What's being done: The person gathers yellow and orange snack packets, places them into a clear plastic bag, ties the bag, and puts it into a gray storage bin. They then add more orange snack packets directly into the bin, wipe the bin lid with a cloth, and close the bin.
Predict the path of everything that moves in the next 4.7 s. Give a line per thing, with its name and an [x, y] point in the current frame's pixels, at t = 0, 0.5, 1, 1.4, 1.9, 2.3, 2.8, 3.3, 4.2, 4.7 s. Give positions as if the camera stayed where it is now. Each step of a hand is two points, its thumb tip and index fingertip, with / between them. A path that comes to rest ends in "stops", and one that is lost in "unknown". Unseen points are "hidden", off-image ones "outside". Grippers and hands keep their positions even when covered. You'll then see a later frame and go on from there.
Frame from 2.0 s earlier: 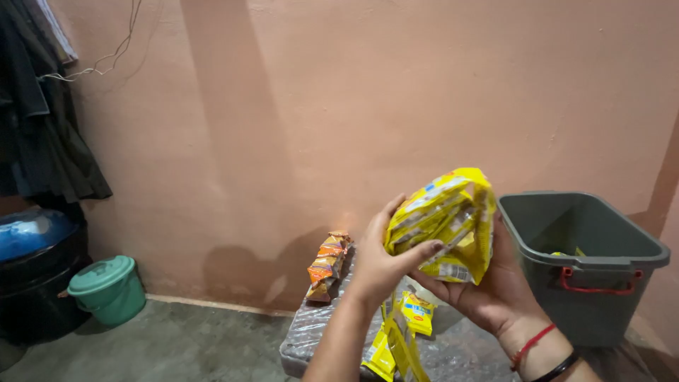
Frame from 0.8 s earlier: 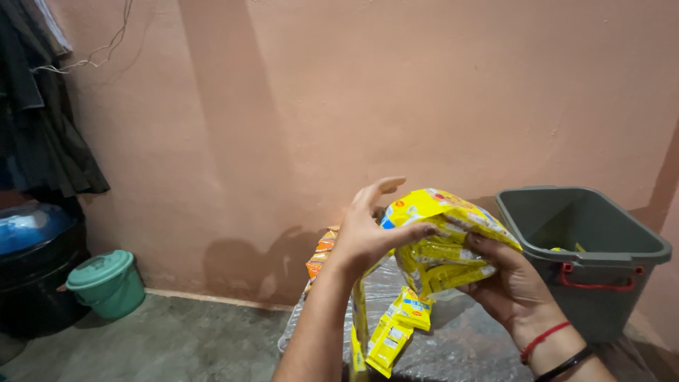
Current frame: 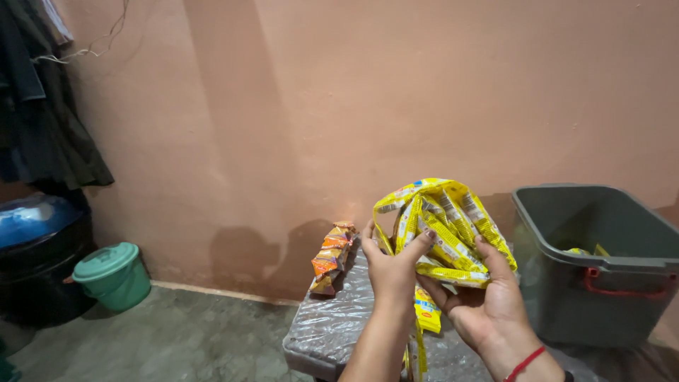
long strip of yellow snack packets: [443, 233] [412, 237] [432, 274] [443, 279] [433, 265] [433, 258] [434, 255] [513, 178] [462, 234] [462, 287]
clear plastic bag: [459, 240] [459, 240] [459, 240] [459, 240] [459, 240] [459, 240] [459, 240] [459, 240] [416, 231] [421, 225]
left hand: [428, 233]/[380, 216] [385, 237]/[385, 210] [404, 250]/[385, 222] [392, 257]/[392, 253] [403, 267]/[399, 258] [399, 262]/[385, 247] [395, 256]/[377, 250] [412, 292]/[400, 280] [406, 290]/[398, 273] [403, 265]/[385, 263]
right hand: [480, 241]/[456, 232] [487, 246]/[447, 233] [454, 290]/[434, 271] [455, 296]/[442, 275] [442, 280]/[434, 263] [441, 288]/[425, 283] [439, 290]/[427, 275] [515, 204]/[502, 189] [470, 246]/[460, 246] [476, 298]/[459, 311]

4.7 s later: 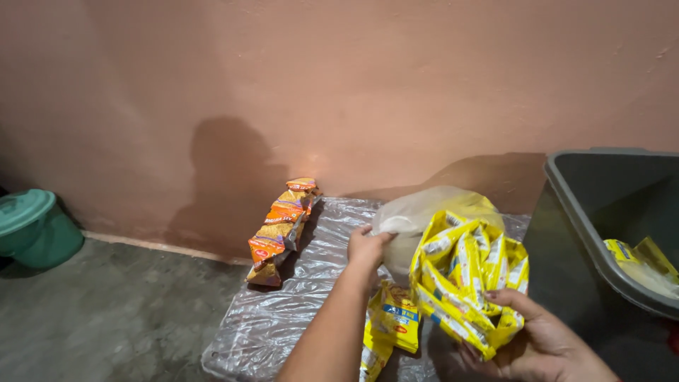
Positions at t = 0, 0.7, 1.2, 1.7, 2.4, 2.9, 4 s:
long strip of yellow snack packets: [469, 278] [467, 286] [452, 262] [455, 274] [421, 238] [424, 253] hidden
clear plastic bag: [430, 218] [439, 224] [473, 201] [468, 210] [430, 217] [416, 221] hidden
left hand: [394, 232]/[372, 226] [397, 248]/[393, 231] [402, 232]/[407, 225] [433, 266]/[450, 239] [412, 283]/[432, 265] [388, 265]/[400, 246] [344, 313]/[341, 291]
right hand: [486, 299]/[459, 306] [493, 293]/[469, 302] [475, 268]/[450, 278] [462, 264]/[441, 274] [423, 225]/[400, 218] [410, 259]/[399, 261] [394, 352]/[400, 363]

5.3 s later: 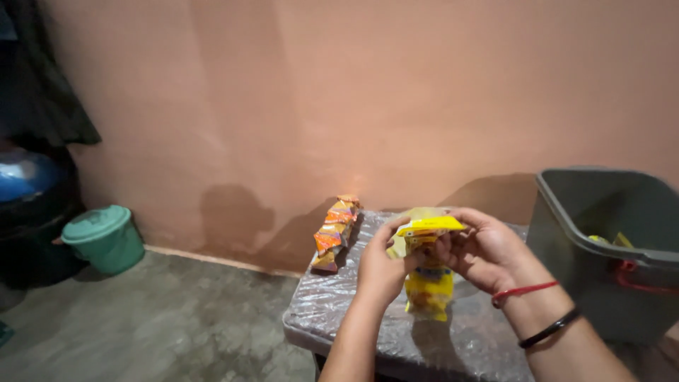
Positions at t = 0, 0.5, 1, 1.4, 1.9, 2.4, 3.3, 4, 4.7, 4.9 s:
short strip of yellow snack packets: [429, 255] [443, 234] [464, 239] [446, 215] [465, 250] [476, 257] [471, 253] [473, 247] [465, 262] [472, 241]
left hand: [420, 257]/[407, 220] [439, 166]/[446, 171] [463, 155]/[469, 167] [405, 117]/[416, 127] [461, 210]/[479, 213] [455, 177]/[460, 169] [419, 218]/[422, 231] [449, 225]/[474, 211] [466, 264]/[458, 216] [440, 252]/[462, 213]
right hand: [454, 213]/[443, 220] [528, 126]/[502, 146] [504, 139]/[476, 145] [457, 235]/[439, 227] [493, 150]/[470, 158] [518, 154]/[468, 176] [491, 205]/[472, 194] [489, 192]/[474, 184] [522, 180]/[506, 205] [518, 185]/[482, 228]

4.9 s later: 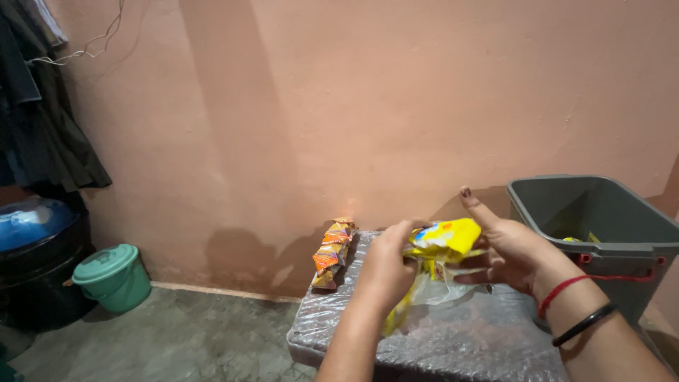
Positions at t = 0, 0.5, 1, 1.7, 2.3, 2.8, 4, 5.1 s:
short strip of yellow snack packets: [437, 246] [423, 252] [420, 250] [428, 254] [414, 250] [427, 283] [426, 293] [394, 254]
clear plastic bag: [446, 284] [446, 284] [446, 284] [446, 284] [446, 284] [446, 284] [410, 228] [390, 228]
left hand: [412, 258]/[426, 224] [388, 219]/[399, 212] [420, 239]/[410, 214] [402, 264]/[416, 229] [381, 242]/[394, 230] [396, 282]/[399, 280] [384, 270]/[390, 268] [383, 273]/[389, 269]
right hand: [468, 198]/[449, 237] [446, 223]/[434, 219] [432, 229]/[429, 227] [436, 227]/[422, 239] [434, 249]/[427, 241] [438, 283]/[440, 270] [441, 286]/[432, 294] [399, 250]/[397, 251]

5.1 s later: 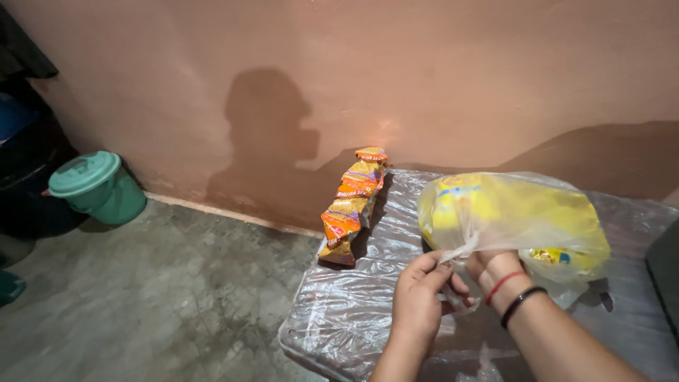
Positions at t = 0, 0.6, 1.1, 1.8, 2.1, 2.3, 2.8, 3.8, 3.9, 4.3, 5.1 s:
clear plastic bag: [511, 228] [516, 227] [521, 235] [554, 255] outside hidden hidden hidden hidden hidden hidden
left hand: [445, 265]/[457, 257] [446, 269]/[459, 264] [436, 269]/[447, 259] [433, 265]/[441, 248] [439, 234]/[451, 213] [460, 181]/[470, 153] outside outside outside outside outside
right hand: [471, 206]/[467, 205] [440, 214]/[456, 193] [539, 286]/[587, 282] [625, 257]/[618, 255] outside outside outside outside outside outside outside

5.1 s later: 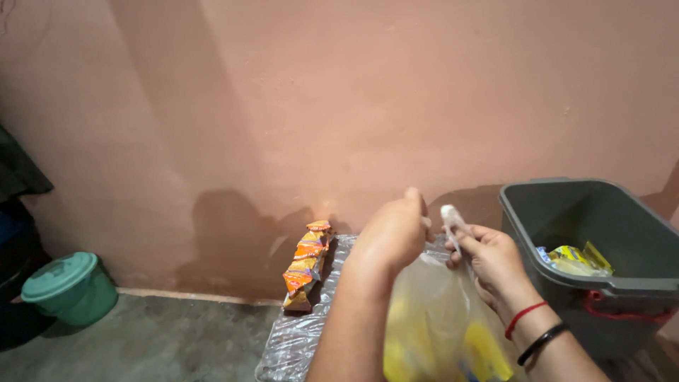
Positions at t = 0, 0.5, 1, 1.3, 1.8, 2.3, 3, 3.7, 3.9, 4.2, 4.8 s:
clear plastic bag: [440, 324] [442, 326] [437, 325] [442, 330] [452, 337] [440, 319] [440, 294] [427, 316] [425, 313] [430, 327] [446, 342]
left hand: [420, 218]/[418, 211] [449, 226]/[449, 218] [434, 261]/[416, 229] [432, 262]/[437, 259] [422, 248]/[432, 259] [420, 219]/[428, 217] [405, 225]/[409, 223] [354, 272]/[358, 270] [377, 251]/[384, 248] [428, 248]/[431, 243] [441, 311]/[443, 286]
right hand: [456, 227]/[447, 230] [433, 241]/[430, 242] [439, 228]/[432, 239] [445, 230]/[437, 250] [447, 259]/[444, 257] [436, 226]/[434, 216] [454, 231]/[451, 231] [507, 289]/[501, 291] [478, 254]/[473, 255] [426, 262]/[422, 264] [445, 275]/[437, 279]

